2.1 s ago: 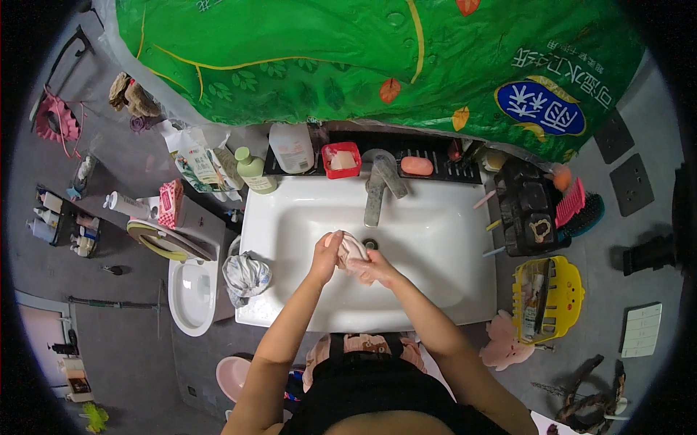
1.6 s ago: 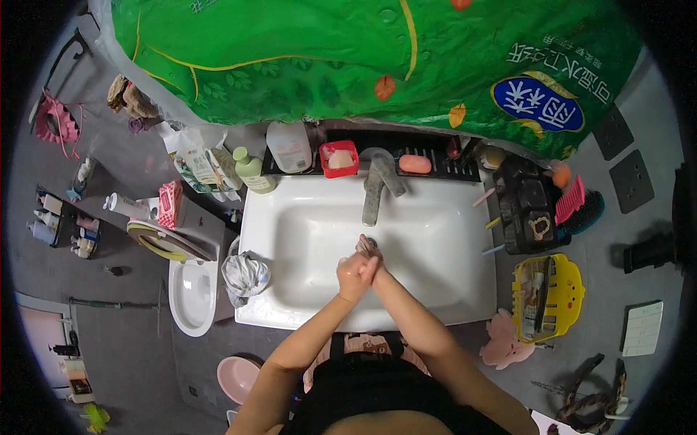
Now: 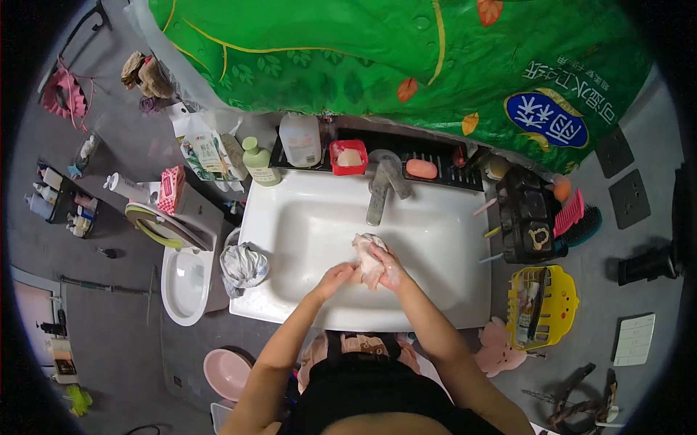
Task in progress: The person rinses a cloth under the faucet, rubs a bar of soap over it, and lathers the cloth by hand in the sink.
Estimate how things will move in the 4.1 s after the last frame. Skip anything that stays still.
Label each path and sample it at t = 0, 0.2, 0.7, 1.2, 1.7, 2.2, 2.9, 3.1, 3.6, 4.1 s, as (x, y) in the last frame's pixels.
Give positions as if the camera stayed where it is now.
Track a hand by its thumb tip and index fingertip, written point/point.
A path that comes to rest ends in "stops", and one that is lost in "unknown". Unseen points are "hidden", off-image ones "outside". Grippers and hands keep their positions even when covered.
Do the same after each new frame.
pale pink cloth: (369, 260) (360, 263) (356, 257) (360, 257) (358, 267) (352, 268) (356, 263) (362, 263) (348, 263) (348, 256)
left hand: (346, 265)/(343, 261) (336, 258)/(339, 260) (370, 255)/(363, 265) (352, 245)/(353, 256) (365, 244)/(361, 254) (352, 244)/(347, 256) (352, 236)/(349, 248) (354, 246)/(352, 258) (347, 256)/(352, 237) (344, 261)/(346, 236)
right hand: (372, 246)/(364, 240) (377, 245)/(369, 242) (358, 246)/(355, 251) (369, 238)/(368, 238) (362, 244)/(354, 249) (354, 244)/(346, 251) (360, 242)/(351, 250) (376, 236)/(369, 241) (375, 247)/(375, 252) (361, 254)/(357, 241)

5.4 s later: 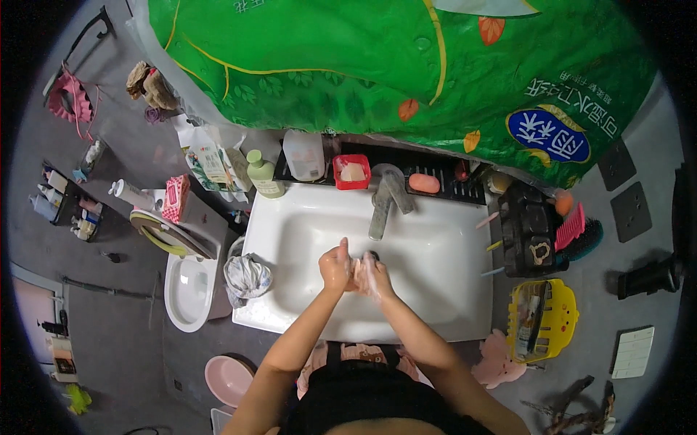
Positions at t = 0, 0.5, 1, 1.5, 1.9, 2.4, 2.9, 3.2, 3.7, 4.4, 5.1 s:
pale pink cloth: (356, 276) (364, 269) (358, 276) (331, 278) (359, 273) (372, 272) (355, 290) (366, 283) (360, 286) (362, 277) (370, 267)
left hand: (348, 241)/(350, 258) (352, 266)/(350, 252) (341, 253)/(350, 257) (375, 260)/(370, 268) (349, 240)/(348, 260) (368, 279)/(373, 269) (355, 261)/(349, 268) (358, 254)/(359, 247) (360, 254)/(356, 268) (359, 279)/(357, 271) (378, 266)/(378, 266)
right hand: (371, 252)/(360, 262) (370, 257)/(362, 253) (371, 254)/(364, 256) (362, 252)/(354, 264) (359, 273)/(357, 276) (372, 253)/(363, 260) (352, 261)/(340, 266) (371, 261)/(365, 265) (359, 259)/(353, 266) (374, 256)/(368, 254) (368, 252)/(357, 258)

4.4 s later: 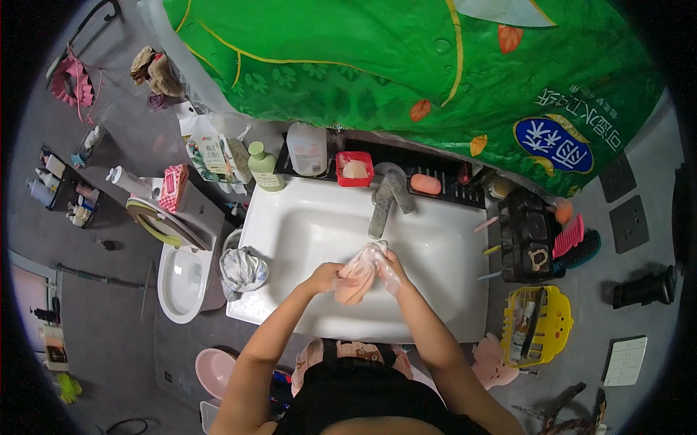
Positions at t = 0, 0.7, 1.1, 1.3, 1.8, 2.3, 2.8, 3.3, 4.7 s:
left hand: (355, 277)/(352, 269) (374, 265)/(374, 265) (350, 251)/(354, 242) (352, 263)/(348, 263) (383, 270)/(380, 268) (356, 249)/(348, 257) (349, 264)/(347, 263) (358, 259)/(352, 258) (354, 256)/(360, 260)
right hand: (370, 254)/(364, 252) (364, 250)/(352, 256) (364, 245)/(346, 259) (355, 257)/(352, 262) (360, 250)/(349, 252) (365, 250)/(353, 259) (354, 257)/(342, 260) (357, 255)/(345, 265) (379, 254)/(373, 251)

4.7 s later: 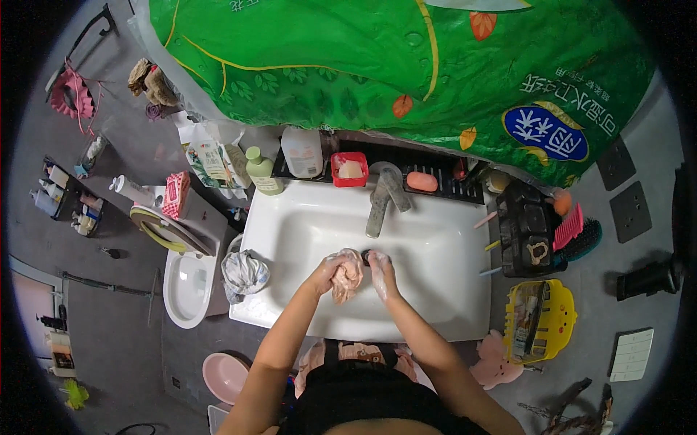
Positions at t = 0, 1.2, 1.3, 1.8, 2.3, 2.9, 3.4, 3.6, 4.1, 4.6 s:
pale pink cloth: (346, 276) (347, 269) (376, 266) (357, 276) (362, 272) (364, 287) (356, 275) (375, 275) (364, 269) (365, 278)
left hand: (351, 258)/(357, 261) (356, 276)/(356, 275) (396, 284)/(393, 279) (346, 252)/(343, 251) (356, 274)/(351, 253) (391, 283)/(382, 279) (378, 264)/(372, 266) (367, 288)/(371, 278) (347, 273)/(347, 265) (369, 279)/(360, 277)
right hand: (375, 255)/(369, 252) (349, 260)/(339, 261) (367, 264)/(360, 261) (364, 252)/(353, 265) (386, 249)/(365, 261) (374, 255)/(363, 262) (386, 249)/(372, 268) (371, 260)/(367, 263) (389, 252)/(383, 254) (363, 261)/(356, 268)

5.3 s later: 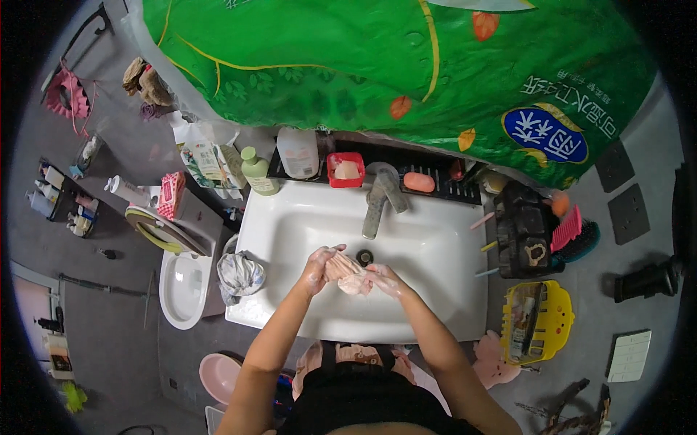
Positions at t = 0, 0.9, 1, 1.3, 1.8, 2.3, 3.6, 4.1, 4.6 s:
pale pink cloth: (348, 274) (366, 273) (363, 274) (361, 278) (347, 267) (338, 287) (353, 285) (350, 284) (356, 278)
left hand: (334, 251)/(340, 254) (358, 268)/(357, 266) (364, 270)/(362, 269) (353, 271)/(344, 268) (326, 248)/(326, 249) (373, 264)/(368, 266) (353, 279)/(353, 280) (385, 269)/(383, 270) (373, 261)/(368, 266)
right hand: (364, 273)/(361, 274) (354, 256)/(348, 265) (357, 256)/(351, 264) (371, 248)/(363, 260) (361, 263)/(356, 267) (357, 250)/(339, 257) (370, 250)/(364, 260) (373, 262)/(365, 265) (370, 254)/(357, 261)

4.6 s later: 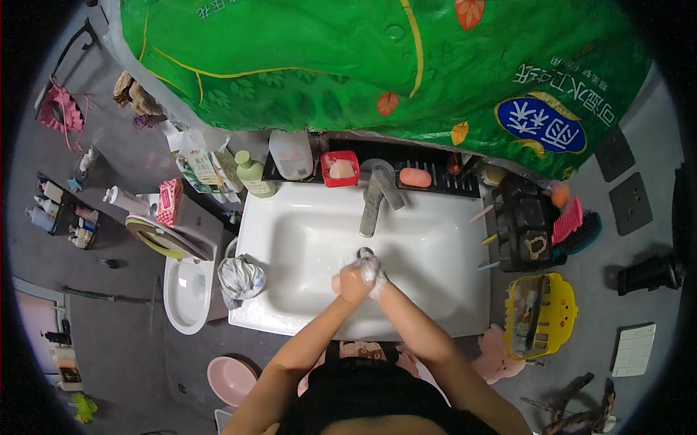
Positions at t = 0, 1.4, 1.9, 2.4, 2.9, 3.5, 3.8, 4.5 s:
pale pink cloth: (353, 277) (353, 276) (354, 277) (349, 267) (353, 276) (341, 285) (364, 271) (364, 257)
metal faucet lever: (390, 189) (390, 189) (390, 189) (390, 189) (390, 189) (390, 189) (390, 189) (381, 178)
left hand: (368, 259)/(365, 264) (368, 257)/(363, 265) (343, 262)/(352, 265) (335, 260)/(334, 254) (339, 274)/(341, 263) (362, 260)/(358, 268) (344, 249)/(349, 263) (360, 238)/(366, 245)
right hand: (366, 252)/(353, 260) (359, 258)/(346, 264) (382, 246)/(374, 254) (361, 262)/(360, 259) (358, 273)/(357, 262) (352, 260)/(339, 267) (375, 242)/(375, 240) (376, 186)/(367, 171)

